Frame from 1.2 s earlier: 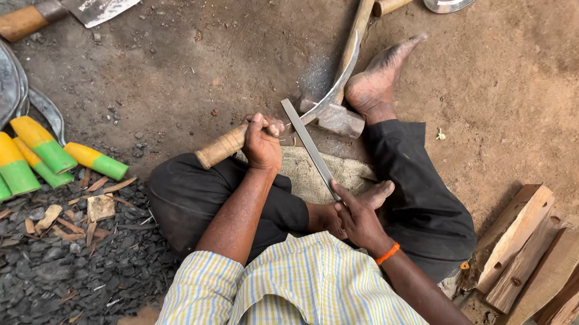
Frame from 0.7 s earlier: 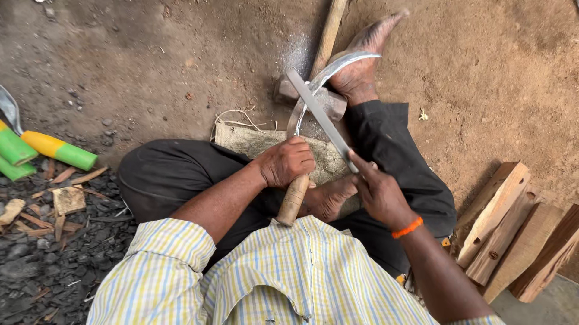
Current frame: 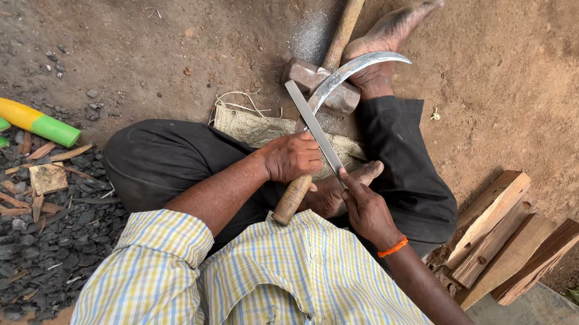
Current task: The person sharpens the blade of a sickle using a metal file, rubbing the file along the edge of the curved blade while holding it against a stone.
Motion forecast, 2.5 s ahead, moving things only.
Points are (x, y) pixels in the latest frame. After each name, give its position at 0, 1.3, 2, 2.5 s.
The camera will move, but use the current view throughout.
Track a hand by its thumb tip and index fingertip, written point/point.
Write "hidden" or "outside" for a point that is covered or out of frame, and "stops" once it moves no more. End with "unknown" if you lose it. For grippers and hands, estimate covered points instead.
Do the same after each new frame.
flat metal file: (316, 131) (304, 79) (318, 111) (322, 104)
right hand: (341, 189)/(338, 164) (328, 149)/(329, 124) (341, 176)/(340, 151) (341, 168)/(343, 145)

